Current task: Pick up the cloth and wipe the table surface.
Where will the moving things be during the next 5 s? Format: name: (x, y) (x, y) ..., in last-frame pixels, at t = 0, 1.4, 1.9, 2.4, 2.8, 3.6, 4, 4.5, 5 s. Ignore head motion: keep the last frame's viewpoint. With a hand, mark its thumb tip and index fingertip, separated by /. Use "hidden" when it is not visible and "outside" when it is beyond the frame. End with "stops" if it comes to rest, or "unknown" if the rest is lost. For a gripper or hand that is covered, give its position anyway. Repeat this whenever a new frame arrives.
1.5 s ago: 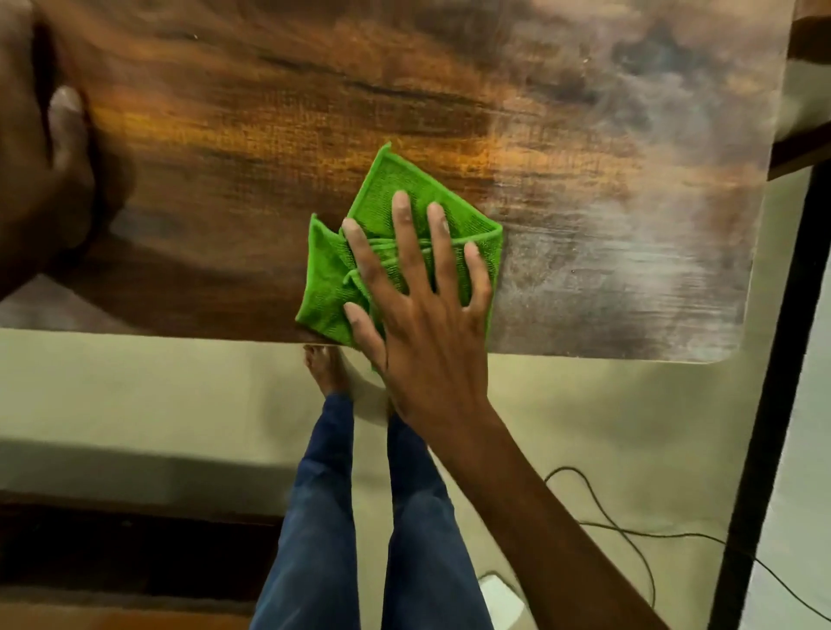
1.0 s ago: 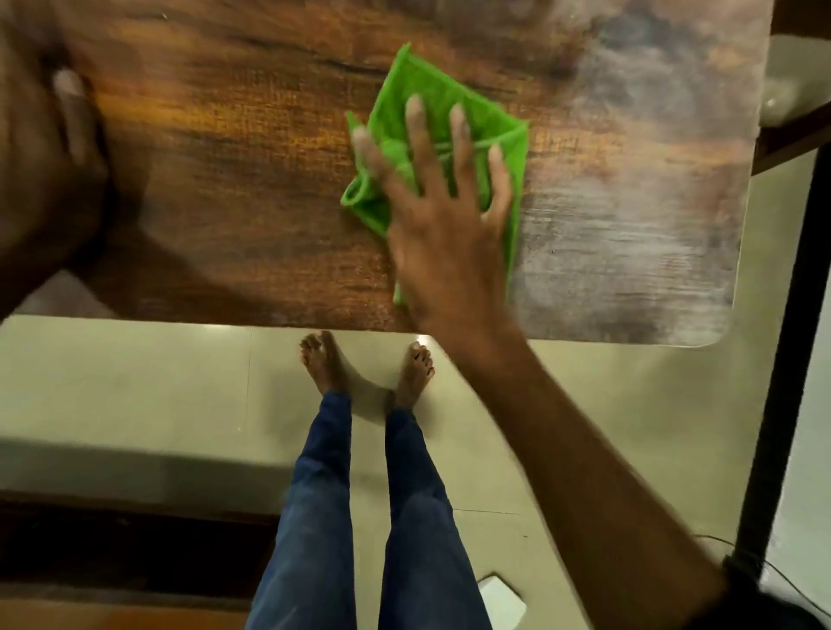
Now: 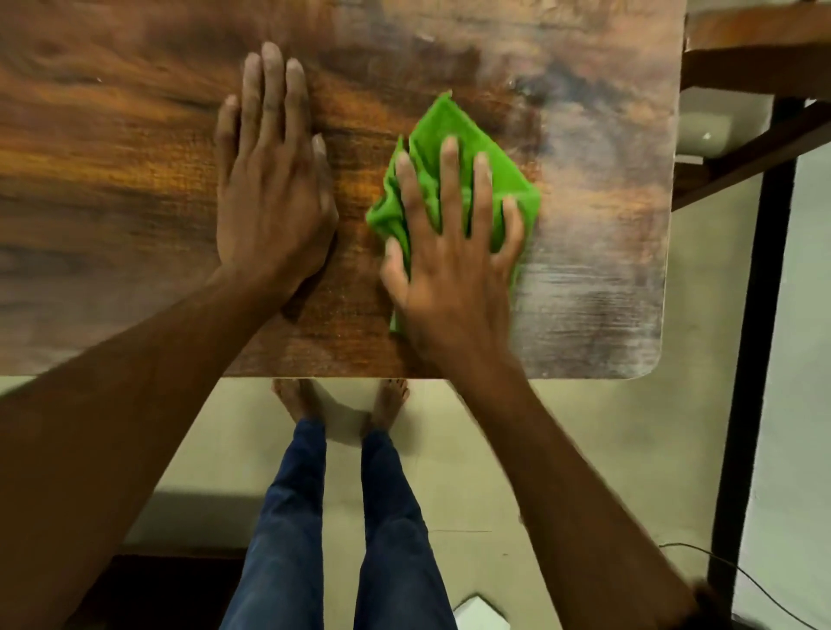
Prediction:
green cloth: (454, 201) (516, 220) (531, 218) (545, 216) (556, 215) (623, 87) (602, 242) (481, 8) outside
right hand: (392, 235)/(415, 156) (473, 270)/(480, 194) unknown

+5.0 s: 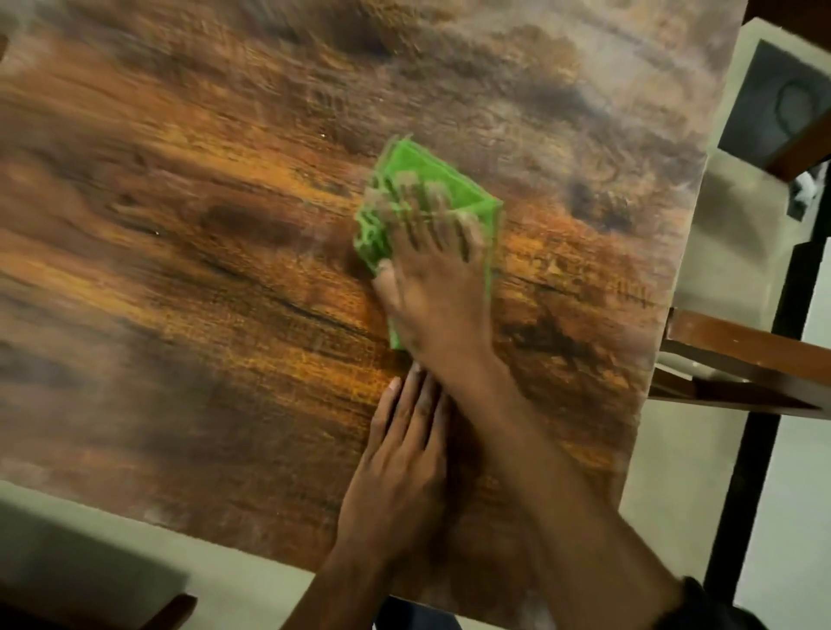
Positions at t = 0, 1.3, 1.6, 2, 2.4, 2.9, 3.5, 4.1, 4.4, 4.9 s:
green cloth: (426, 218) (508, 362) (507, 467) (480, 554) (466, 351) (573, 307) (570, 225) (400, 126) (603, 173) (353, 77)
left hand: (431, 445)/(438, 383) (374, 416)/(337, 366) (289, 459)/(228, 453) (297, 587)/(255, 555) (472, 447)/(403, 438) (477, 424)/(409, 423) (481, 399)/(406, 408) (465, 257)/(400, 254) (466, 256)/(400, 250) (469, 248)/(402, 245)
right hand: (382, 262)/(388, 191) (521, 414)/(483, 353) (530, 532)/(473, 501) (508, 608)/(449, 587) (487, 395)/(432, 349) (605, 347)/(542, 303) (591, 263)/(541, 224) (411, 170)/(355, 130) (625, 223)/(575, 183) (365, 118)/(312, 74)

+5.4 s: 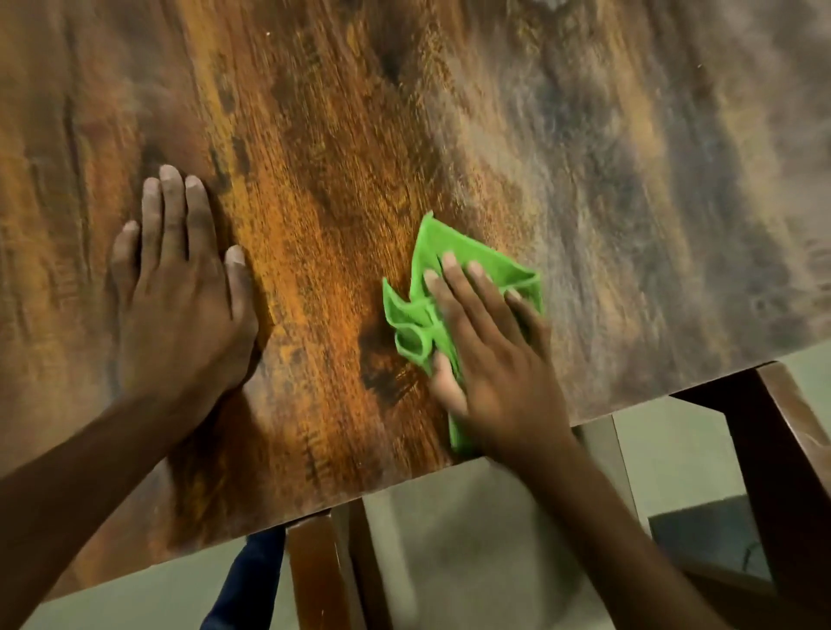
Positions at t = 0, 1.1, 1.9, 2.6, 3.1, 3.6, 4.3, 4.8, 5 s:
green cloth: (461, 305) (437, 91) (565, 284) (610, 305) (578, 162) (602, 303) stops
left hand: (228, 247)/(180, 175) (440, 266)/(404, 200) (454, 267)/(416, 199) (456, 271)/(418, 203) (450, 279)/(411, 215) (816, 249)/(790, 53) unknown
right hand: (434, 354)/(437, 272) (403, 110)/(413, 41) (548, 321)/(552, 248) (599, 348)/(605, 278) (567, 197)/(562, 135) unknown

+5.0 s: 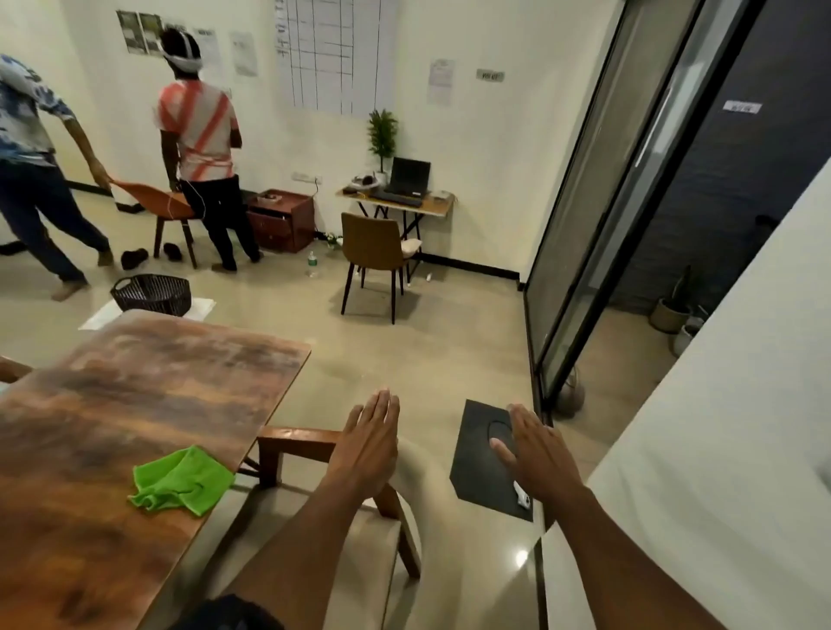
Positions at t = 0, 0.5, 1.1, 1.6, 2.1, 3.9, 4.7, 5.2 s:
green cloth: (183, 481) (183, 481) (183, 481) (183, 481) (183, 481) (183, 481) (117, 455) (179, 472)
left hand: (392, 430)/(390, 388) (392, 451)/(379, 415) (381, 394)/(361, 372) (403, 354)/(382, 338) (378, 320)/(358, 309) (218, 398)/(184, 407) unknown
right hand: (491, 432)/(512, 402) (486, 442)/(496, 406) (456, 366)/(457, 342) (457, 331)/(453, 315) (422, 298)/(417, 285) (232, 366)/(208, 365) (123, 467)/(100, 451) (194, 483)/(163, 471)

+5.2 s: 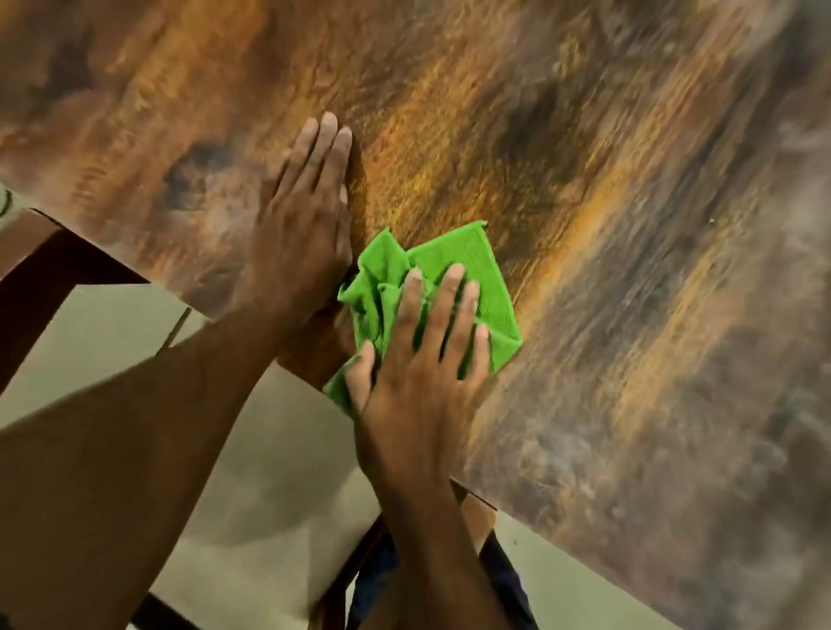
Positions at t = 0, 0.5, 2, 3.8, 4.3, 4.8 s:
green cloth: (426, 309) (556, 91) (615, 286) (804, 345) (723, 509) outside
left hand: (338, 184)/(336, 122) (345, 187)/(336, 121) (503, 268)/(516, 208) unknown
right hand: (372, 347)/(425, 280) (507, 90)/(565, 45) (569, 311)/(641, 265) (783, 386)/outside (703, 554)/(777, 493) outside

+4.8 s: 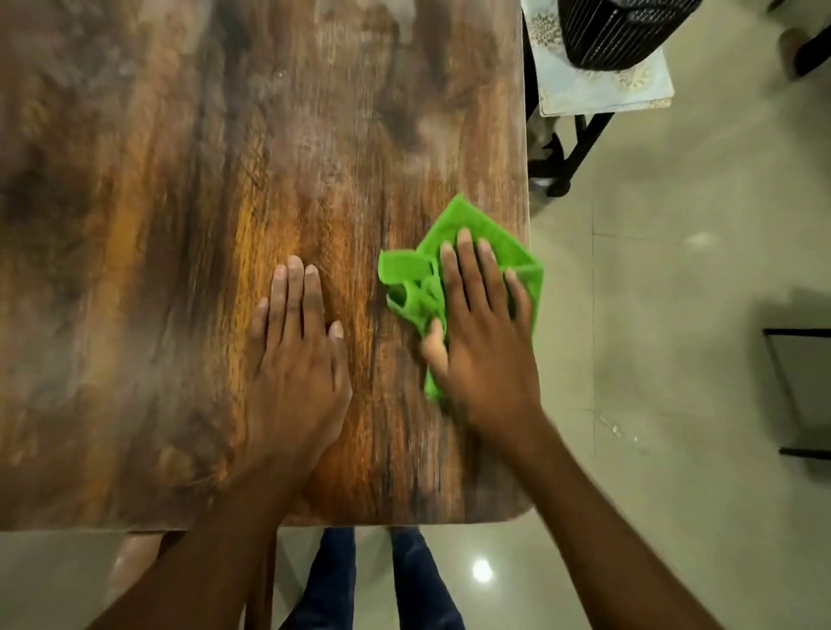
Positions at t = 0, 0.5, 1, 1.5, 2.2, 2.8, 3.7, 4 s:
green cloth: (461, 283) (413, 266) (404, 198) (276, 141) (444, 427) (331, 274) (403, 122) (239, 60)
left hand: (328, 325)/(300, 269) (328, 329)/(303, 271) (328, 327)/(304, 269) (327, 320)/(299, 265) (213, 330)/(155, 317) (221, 321)/(162, 305) (350, 173)/(290, 186) (352, 176)/(293, 185)
right hand: (438, 324)/(460, 250) (383, 301)/(398, 226) (412, 235)/(374, 177) (291, 181)/(241, 138) (482, 463)/(409, 434) (352, 313)/(298, 268) (418, 162)/(367, 115) (254, 89)/(201, 53)

